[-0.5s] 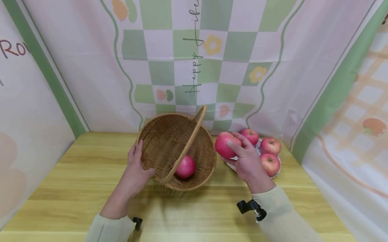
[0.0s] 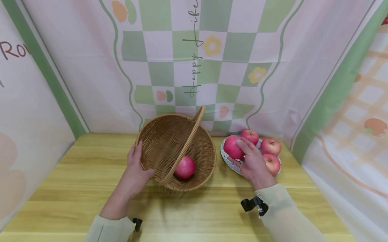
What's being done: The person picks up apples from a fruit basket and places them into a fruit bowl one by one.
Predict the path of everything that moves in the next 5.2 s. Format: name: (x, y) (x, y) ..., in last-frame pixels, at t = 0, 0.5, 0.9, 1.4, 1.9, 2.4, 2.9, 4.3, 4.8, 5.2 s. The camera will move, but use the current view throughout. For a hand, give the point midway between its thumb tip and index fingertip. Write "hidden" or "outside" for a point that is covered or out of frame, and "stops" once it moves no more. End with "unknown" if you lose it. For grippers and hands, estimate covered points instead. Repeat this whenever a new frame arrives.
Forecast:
right hand: (246, 138) (245, 140) (244, 141) (244, 141) (244, 141) (246, 141) (248, 142) (216, 142) (197, 153) (191, 159)

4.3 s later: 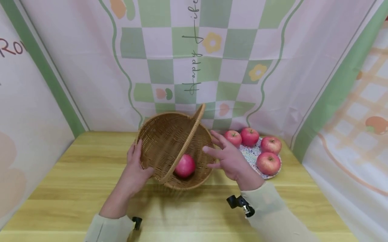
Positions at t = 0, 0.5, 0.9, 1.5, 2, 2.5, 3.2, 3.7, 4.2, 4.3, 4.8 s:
red apple: (184, 165) (184, 165) (184, 166) (183, 167) (184, 168) (185, 165) (186, 160) (196, 154) (228, 148) (232, 150) (240, 156)
right hand: (215, 140) (197, 151) (190, 157) (185, 162) (186, 173) (186, 161) (191, 151) (205, 143) (239, 138) (244, 139) (249, 147)

